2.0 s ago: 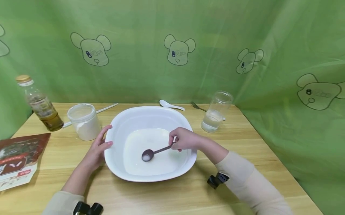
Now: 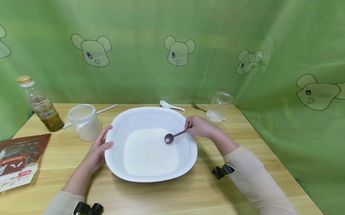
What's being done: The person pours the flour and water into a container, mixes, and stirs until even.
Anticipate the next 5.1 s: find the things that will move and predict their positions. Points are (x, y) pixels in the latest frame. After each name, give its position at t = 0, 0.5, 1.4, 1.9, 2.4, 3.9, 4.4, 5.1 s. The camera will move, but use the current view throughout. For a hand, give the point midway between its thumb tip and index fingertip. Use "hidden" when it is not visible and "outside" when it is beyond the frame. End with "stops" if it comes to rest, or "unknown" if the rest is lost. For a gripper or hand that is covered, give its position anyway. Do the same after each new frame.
brown long-handled spoon: (177, 134) (150, 137) (178, 140) (159, 133) (155, 151) (148, 160) (175, 146) (147, 146)
right hand: (195, 131) (170, 136) (197, 135) (177, 132) (177, 148) (171, 153) (195, 140) (169, 143)

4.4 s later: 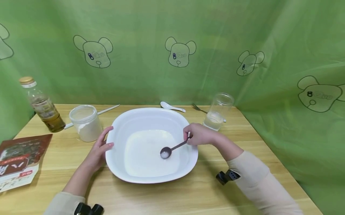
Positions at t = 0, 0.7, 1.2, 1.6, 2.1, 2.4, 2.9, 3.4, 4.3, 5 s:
brown long-handled spoon: (175, 147) (147, 147) (165, 162) (175, 144) (152, 141) (155, 157) (182, 144) (167, 130) (172, 158) (171, 129)
right hand: (195, 141) (169, 144) (186, 153) (194, 139) (172, 139) (177, 150) (201, 137) (184, 130) (191, 147) (188, 127)

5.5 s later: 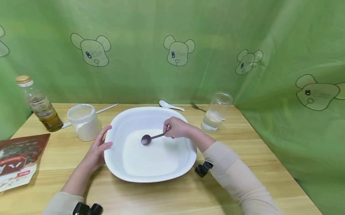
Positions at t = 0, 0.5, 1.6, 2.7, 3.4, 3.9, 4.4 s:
brown long-handled spoon: (155, 137) (163, 131) (147, 141) (156, 137) (172, 143) (152, 135) (156, 160)
right hand: (175, 134) (181, 131) (169, 140) (176, 136) (190, 138) (172, 134) (178, 151)

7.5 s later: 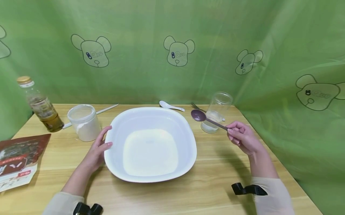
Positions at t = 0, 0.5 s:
brown long-handled spoon: (212, 122) (214, 134)
right hand: (235, 130) (235, 141)

